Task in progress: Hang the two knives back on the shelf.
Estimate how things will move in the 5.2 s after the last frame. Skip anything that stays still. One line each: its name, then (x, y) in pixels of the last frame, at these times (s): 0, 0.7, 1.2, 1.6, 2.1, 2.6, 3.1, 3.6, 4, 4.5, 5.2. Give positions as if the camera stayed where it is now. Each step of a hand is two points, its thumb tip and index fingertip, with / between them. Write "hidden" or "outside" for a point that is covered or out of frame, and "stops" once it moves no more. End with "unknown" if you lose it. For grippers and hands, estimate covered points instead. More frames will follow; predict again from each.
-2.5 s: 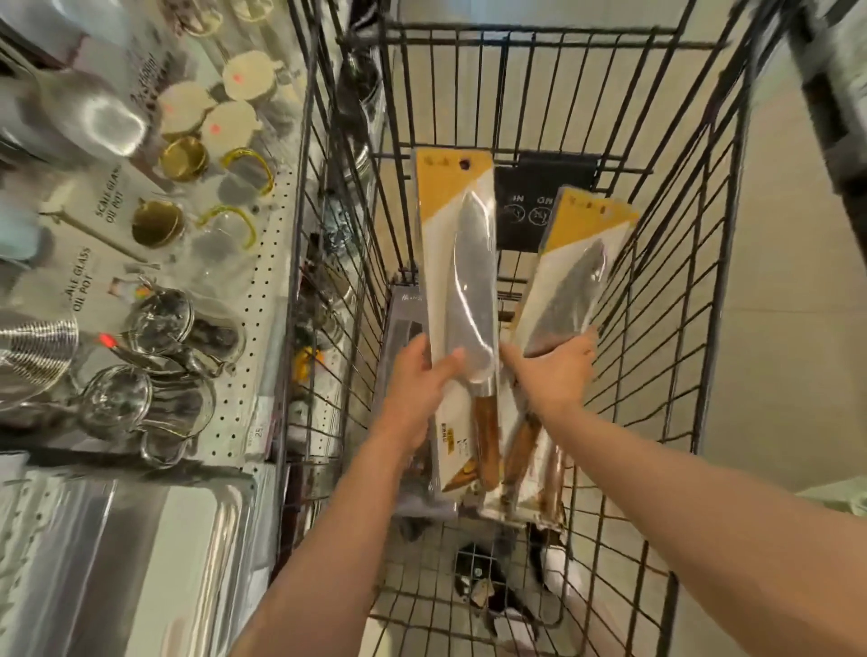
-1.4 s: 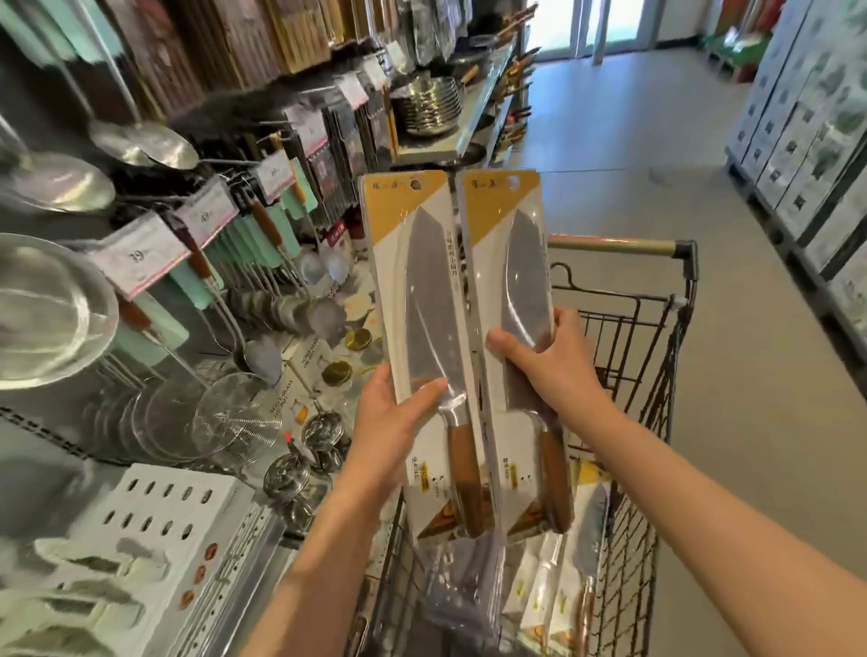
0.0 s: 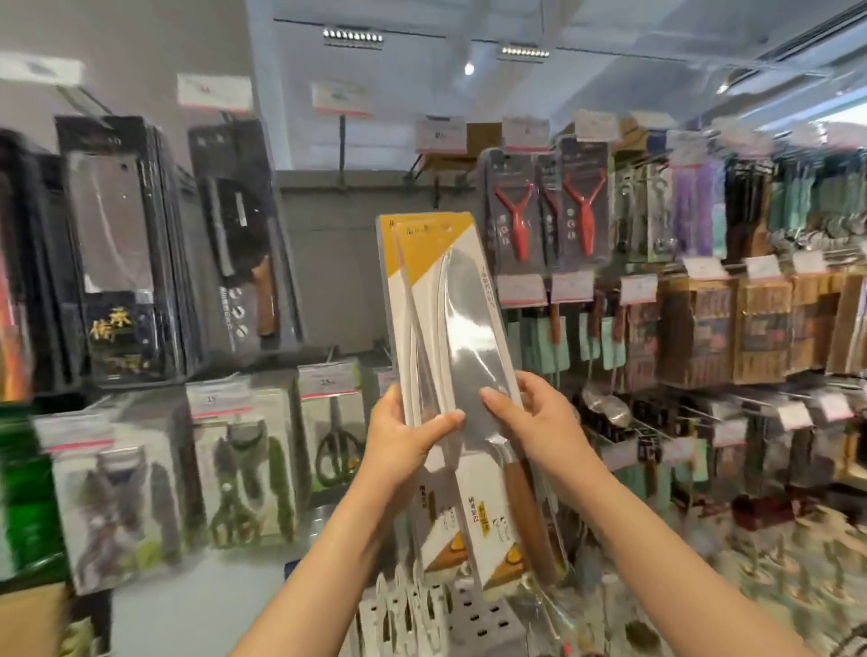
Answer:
wood-handled knife in yellow and white package: (417, 393) (350, 339) (360, 300) (380, 288) (383, 248) (381, 242) (383, 237) stops
wood-handled knife in yellow and white package: (481, 400) (405, 347) (458, 300) (478, 296) (481, 282) (460, 256) (457, 251) (453, 251) (455, 252) (445, 257) (435, 261)
left hand: (463, 416)/(440, 380) (378, 314)/(370, 314) (361, 260)/(362, 269) (385, 244)/(387, 242) (396, 211)/(391, 201) (391, 204)/(391, 199) (396, 199)/(395, 194) stops
right hand: (482, 391)/(485, 367) (412, 311)/(407, 315) (464, 267)/(457, 276) (478, 258)/(471, 271) (478, 247)/(476, 261) (461, 224)/(460, 237) (454, 221)/(449, 231) (450, 220)/(445, 230) (452, 224)/(447, 234) (438, 231)/(436, 240) (426, 243)/(431, 246)

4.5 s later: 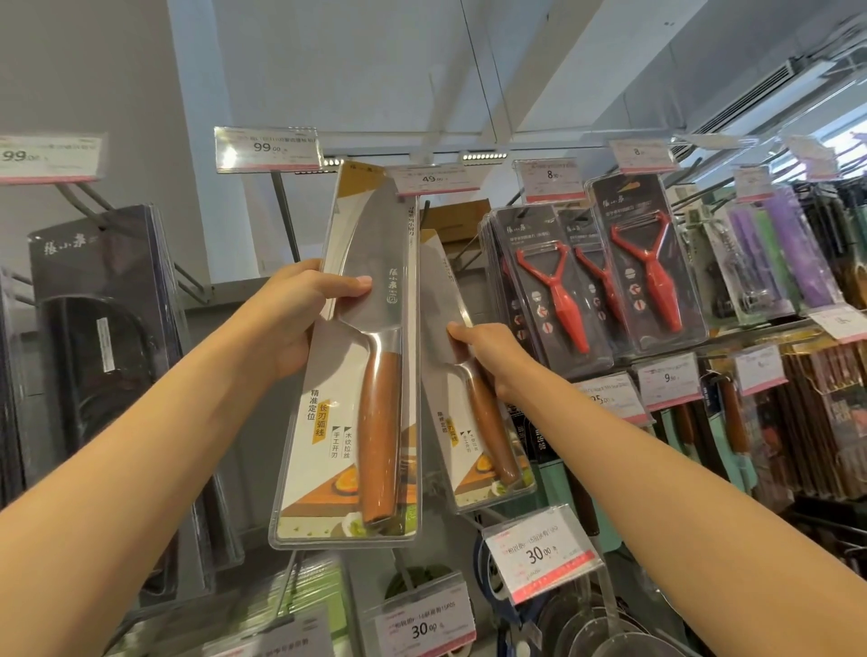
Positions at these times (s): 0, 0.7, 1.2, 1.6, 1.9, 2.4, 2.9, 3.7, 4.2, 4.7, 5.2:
wood-handled knife in yellow and white package: (360, 352) (367, 353) (393, 353) (422, 354) (457, 362) (481, 374) (486, 372) (477, 388) (481, 360) (489, 360) (463, 365)
wood-handled knife in yellow and white package: (463, 366) (444, 371) (435, 370) (425, 369) (413, 369) stops
white and red 49 price tag: (438, 179) (438, 179) (438, 179) (438, 179) (438, 179) (438, 191) (441, 166) (440, 160) (441, 159) (441, 159) (439, 168)
left hand: (373, 285)/(371, 276) (373, 289)/(370, 277) (390, 300)/(383, 281) (416, 299)/(398, 284) (422, 282)/(374, 264) (436, 219)/(419, 158) (412, 165)/(414, 178) (410, 150)/(411, 169) (409, 151)/(410, 168) (410, 151)/(414, 164) (412, 161)/(417, 169)
right hand: (446, 327)/(444, 341) (427, 347)/(434, 351) (449, 304)/(446, 316) (419, 335)/(413, 321) (447, 341)/(438, 329) (476, 354)/(470, 337) (486, 360)/(482, 333) (481, 380)/(474, 355) (480, 346)/(471, 330) (491, 344)/(476, 330) (465, 351)/(456, 343)

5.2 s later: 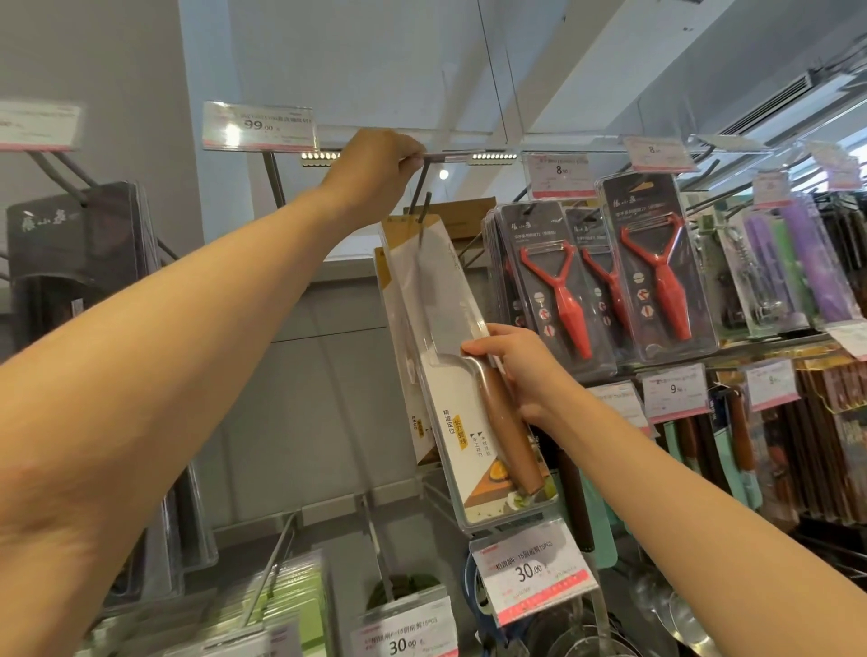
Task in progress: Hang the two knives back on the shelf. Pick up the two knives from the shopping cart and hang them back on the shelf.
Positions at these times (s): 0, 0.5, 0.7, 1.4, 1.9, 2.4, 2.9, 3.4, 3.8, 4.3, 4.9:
wood-handled knife in yellow and white package: (458, 366) (442, 364) (439, 367) (431, 356) (426, 363) (422, 363) (408, 355) (408, 355) hidden hidden hidden
white and red 49 price tag: (442, 156) (445, 168) (441, 173) (442, 172) (442, 170) (433, 181) (384, 181) hidden hidden hidden hidden
left hand: (414, 148)/(419, 157) (415, 175)/(421, 172) (415, 185)/(425, 167) (414, 180)/(423, 172) (417, 182)/(425, 171) (420, 210)/(414, 156) (424, 350)/(424, 367) outside unknown
right hand: (461, 351)/(452, 342) (439, 358)/(439, 342) (437, 365)/(442, 345) (436, 385)/(463, 362) (431, 396)/(455, 369) (438, 372)/(466, 341) (499, 429)/(483, 430) outside unknown

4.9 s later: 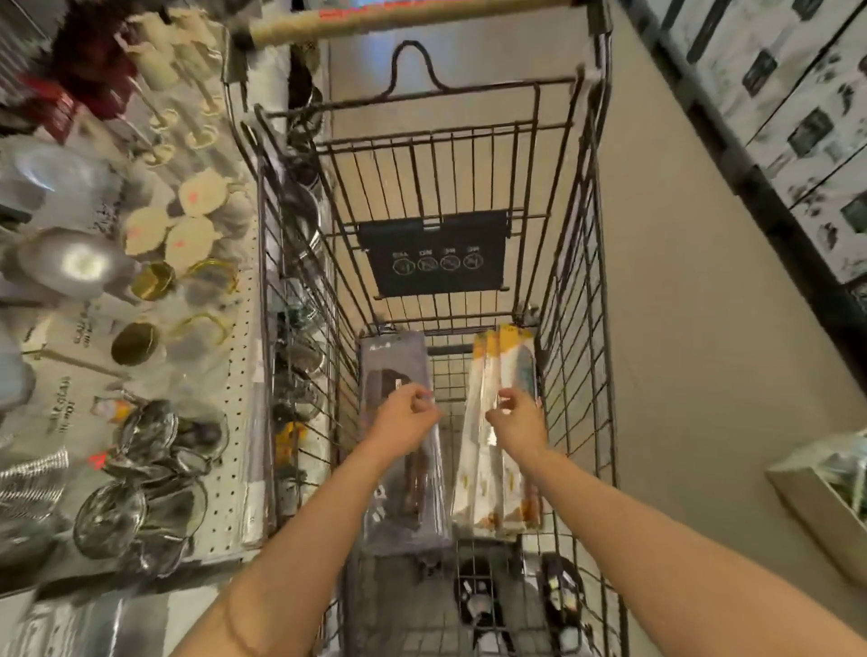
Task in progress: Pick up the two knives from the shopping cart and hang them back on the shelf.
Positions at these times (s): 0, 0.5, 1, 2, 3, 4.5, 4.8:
wood-handled knife in yellow and white package: (470, 433) (470, 433) (470, 433) (495, 427) (506, 422) (424, 237) (282, 108)
wood-handled knife in yellow and white package: (519, 431) (519, 431) (513, 427) (459, 425) (463, 420) (359, 288) (79, 177)
wood-handled knife in yellow and white package: (489, 433) (489, 433) (490, 430) hidden (435, 433) (298, 336) outside
left hand: (438, 410)/(433, 398) (472, 429)/(468, 412) (502, 410)/(485, 417) (472, 396)/(458, 391) (465, 401)/(456, 389) (340, 269)/(318, 232) outside
right hand: (491, 410)/(501, 392) (494, 421)/(522, 406) (495, 420)/(525, 418) (484, 434)/(515, 437) (493, 426)/(512, 416) (413, 238)/(414, 248) (224, 71)/(227, 86)

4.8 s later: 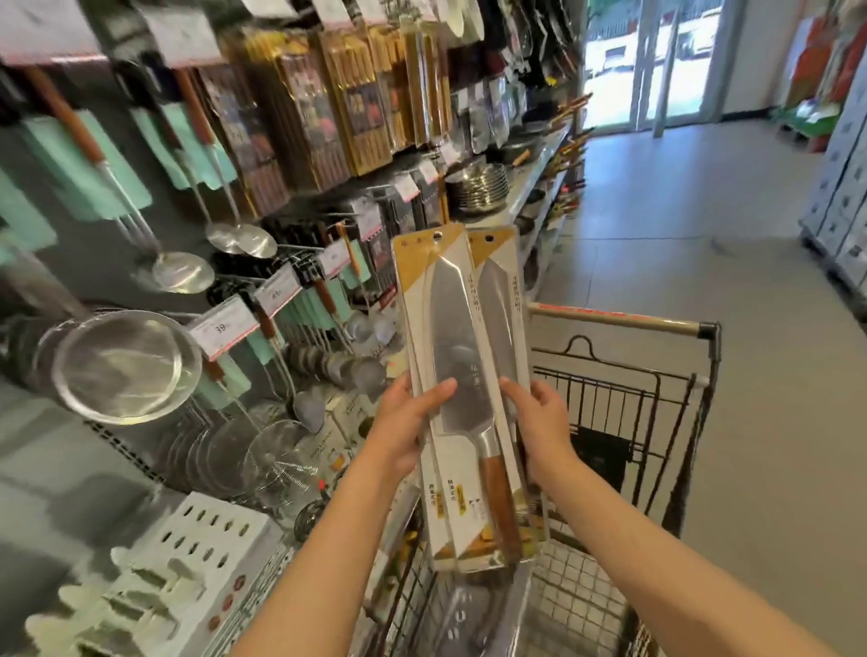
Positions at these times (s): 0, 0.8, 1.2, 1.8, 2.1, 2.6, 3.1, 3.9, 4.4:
wood-handled knife in yellow and white package: (508, 373) (16, 288) outside outside outside outside outside outside outside
wood-handled knife in yellow and white package: (466, 400) outside outside outside outside hidden hidden hidden hidden
wood-handled knife in yellow and white package: (425, 420) outside hidden hidden hidden hidden hidden hidden hidden
left hand: (455, 387)/(450, 364) outside unknown
right hand: (501, 379)/(498, 376) outside outside outside outside outside outside outside outside

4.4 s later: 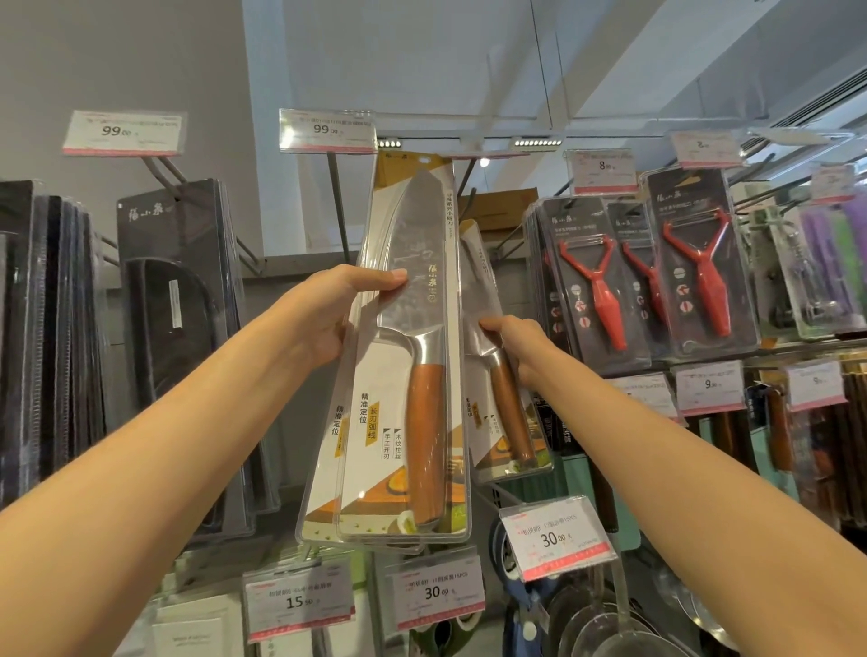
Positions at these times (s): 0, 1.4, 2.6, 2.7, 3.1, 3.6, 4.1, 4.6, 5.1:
wood-handled knife in yellow and white package: (496, 352) hidden hidden hidden (480, 405) (480, 405) (480, 405) hidden hidden
wood-handled knife in yellow and white package: (409, 350) (448, 349) (542, 359) (560, 357) (569, 377) (534, 354) (531, 348) (521, 352) (504, 354)
wood-handled knife in yellow and white package: (347, 377) (397, 367) (432, 344) (431, 344) (416, 343) stops
left hand: (412, 283)/(408, 289) (437, 293)/(429, 296) (417, 250)/(432, 271) (418, 251)/(432, 272) (404, 250)/(418, 269) stops
right hand: (476, 324)/(480, 335) (445, 260)/(460, 271) (525, 298)/(525, 291) (544, 300)/(545, 292) (549, 320)/(550, 313) (506, 310)/(506, 305) (504, 300)/(502, 294) (493, 305)/(491, 305) (478, 316)/(486, 312)

